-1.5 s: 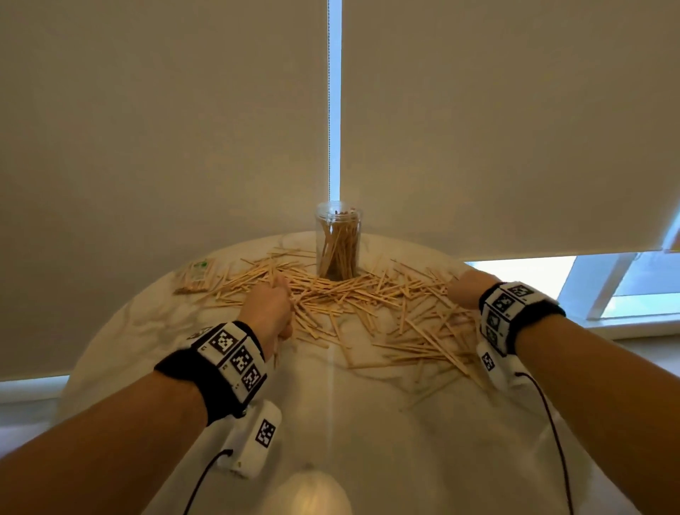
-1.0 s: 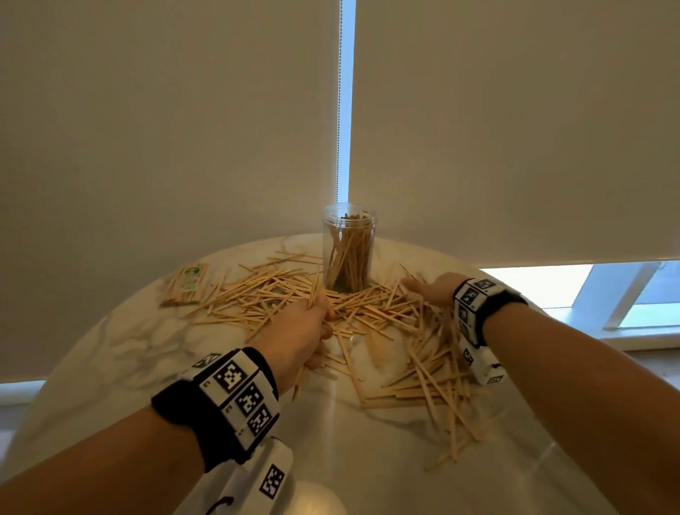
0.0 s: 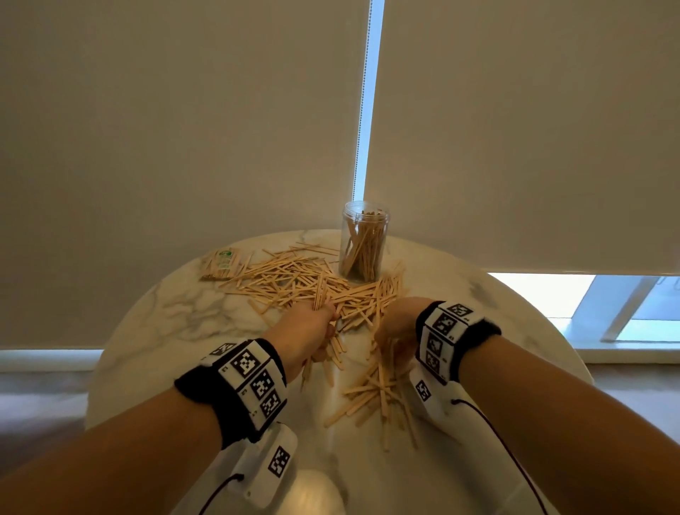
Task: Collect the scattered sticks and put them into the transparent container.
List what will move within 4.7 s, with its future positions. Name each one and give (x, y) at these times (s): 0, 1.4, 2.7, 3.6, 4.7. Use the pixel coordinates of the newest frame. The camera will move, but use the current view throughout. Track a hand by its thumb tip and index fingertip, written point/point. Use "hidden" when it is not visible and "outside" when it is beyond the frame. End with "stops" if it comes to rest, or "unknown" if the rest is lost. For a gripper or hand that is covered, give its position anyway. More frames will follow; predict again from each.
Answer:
bundle of wooden sticks: (317, 319) (361, 306) (281, 264) (354, 281) (317, 262)
left hand: (331, 303)/(337, 318) (376, 260)/(362, 299) (286, 236)/(295, 250) (384, 290)/(360, 310) (320, 243)/(344, 256)
right hand: (379, 340)/(383, 338) (362, 297)/(362, 293) (320, 328)/(318, 338) (349, 206)/(343, 197) (315, 297)/(317, 311)

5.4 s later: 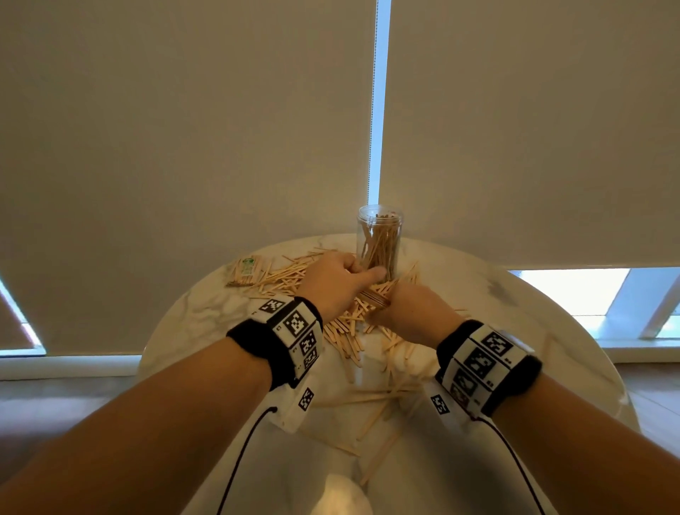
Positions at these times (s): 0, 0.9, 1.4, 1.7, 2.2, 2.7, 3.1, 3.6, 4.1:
bundle of wooden sticks: (370, 296) (388, 203) (381, 226) (380, 233) hidden hidden hidden hidden hidden
left hand: (385, 262)/(363, 282) (377, 230)/(346, 214) (374, 241)/(360, 216) (379, 241)/(357, 213) (382, 356)/(359, 349) (321, 440)/(323, 435) (390, 319)/(370, 351) (407, 359)/(386, 368) (387, 390)/(376, 379)
right hand: (365, 315)/(381, 317) (387, 188)/(410, 198) (381, 215)/(382, 216) (368, 209)/(368, 214) (420, 323)/(414, 323) (474, 406)/(463, 399) (415, 359)/(416, 347) (516, 353)/(517, 355) (529, 366)/(539, 374)

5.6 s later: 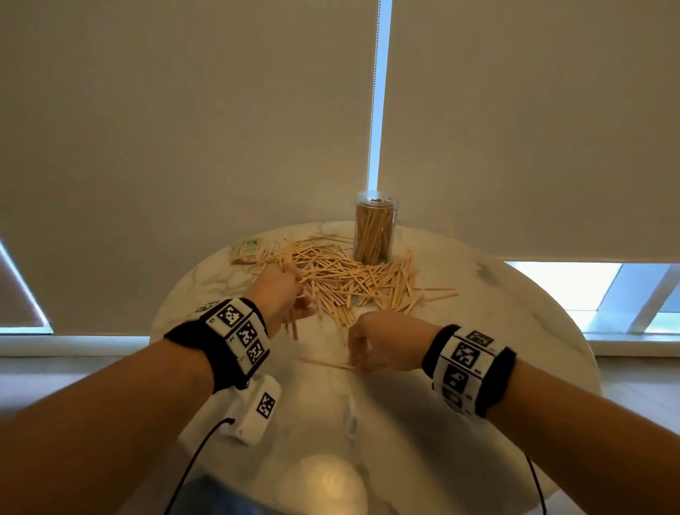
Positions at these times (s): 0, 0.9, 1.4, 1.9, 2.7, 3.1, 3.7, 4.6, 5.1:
bundle of wooden sticks: (291, 299) (329, 277) (317, 259) (298, 272) (322, 263) (321, 269) (325, 247) (369, 235) (353, 238)
left hand: (291, 269)/(301, 276) (342, 236)/(357, 262) (323, 244)/(334, 265) (301, 272)/(315, 270) (327, 269)/(338, 266) (328, 270)/(339, 272) (362, 227)/(338, 245) (359, 222)/(366, 241) (362, 225)/(366, 233)
right hand: (361, 365)/(356, 358) (343, 258)/(341, 251) (347, 276)/(347, 282) (374, 264)/(393, 270) (353, 272)/(375, 273) (376, 290)/(379, 287) (395, 263)/(393, 262) (360, 248)/(358, 247) (360, 251)/(356, 256)

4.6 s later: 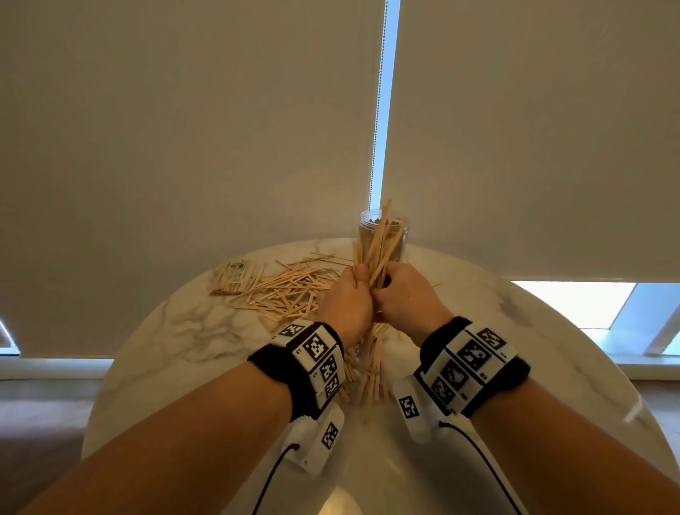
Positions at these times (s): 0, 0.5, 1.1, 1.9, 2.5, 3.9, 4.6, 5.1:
bundle of wooden sticks: (374, 271) (355, 275) (346, 278) (355, 270) (326, 266) (364, 287) (381, 279) (399, 194)
left hand: (363, 255)/(371, 277) (366, 259)/(370, 267) (353, 263)/(361, 269) (375, 256)/(380, 275) (324, 235)/(332, 250) (344, 240)/(344, 240) (372, 255)/(368, 278) (382, 229)/(349, 216)
right hand: (363, 287)/(360, 285) (364, 291)/(359, 299) (354, 289)/(357, 298) (346, 197)/(351, 194) (335, 336)/(339, 326) (358, 309)/(377, 322) (371, 277)/(388, 283) (400, 178)/(428, 187)

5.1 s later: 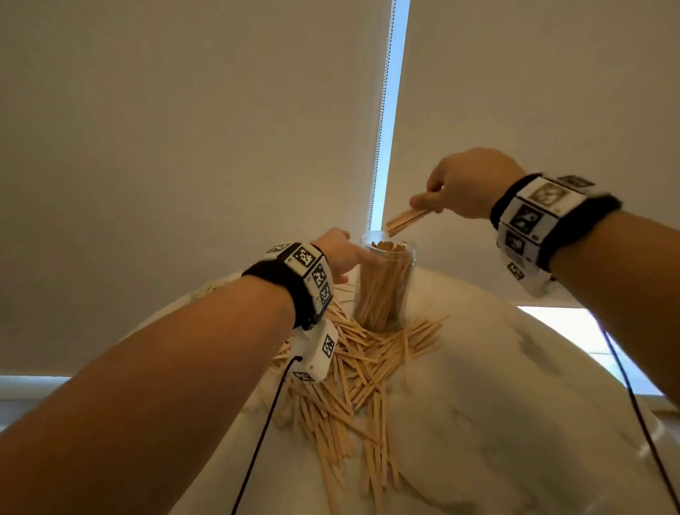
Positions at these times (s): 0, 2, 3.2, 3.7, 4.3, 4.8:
bundle of wooden sticks: hidden hidden (297, 385) (308, 346) (366, 323) (341, 304)
left hand: (388, 258)/(348, 238) (310, 361)/(258, 356) (291, 370)/(285, 374) (341, 330)/(321, 353) (398, 291)/(382, 308) (353, 283)/(366, 304)
right hand: (411, 199)/(444, 210) (407, 363)/(401, 350) (467, 384)/(463, 388) (437, 383)/(433, 400) (370, 344)/(368, 358) (366, 315)/(373, 325)

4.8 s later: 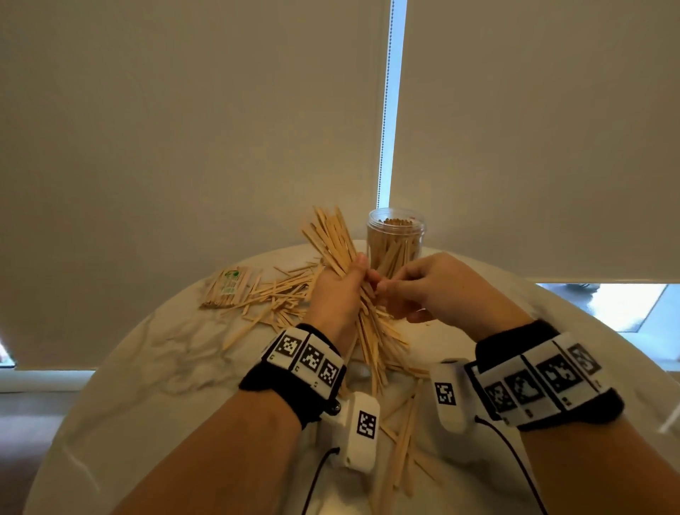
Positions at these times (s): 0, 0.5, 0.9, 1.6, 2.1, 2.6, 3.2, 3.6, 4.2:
bundle of wooden sticks: (351, 278) (420, 254) (446, 263) (378, 254) (314, 242) (299, 244) (326, 238) (337, 247) (341, 239)
left hand: (362, 257)/(375, 277) (428, 277)/(423, 264) (469, 283)/(447, 294) (408, 222)/(418, 242) (313, 210)/(331, 222) (289, 203)/(305, 219) (340, 196)/(356, 232) (341, 218)/(356, 239) (354, 216)/(360, 239)
right hand: (375, 285)/(383, 296) (385, 243)/(409, 227) (472, 195)/(465, 195) (393, 262)/(390, 262) (367, 310)/(368, 296) (379, 310)/(381, 325) (408, 284)/(407, 303) (354, 322)/(367, 319) (359, 325)/(359, 323)

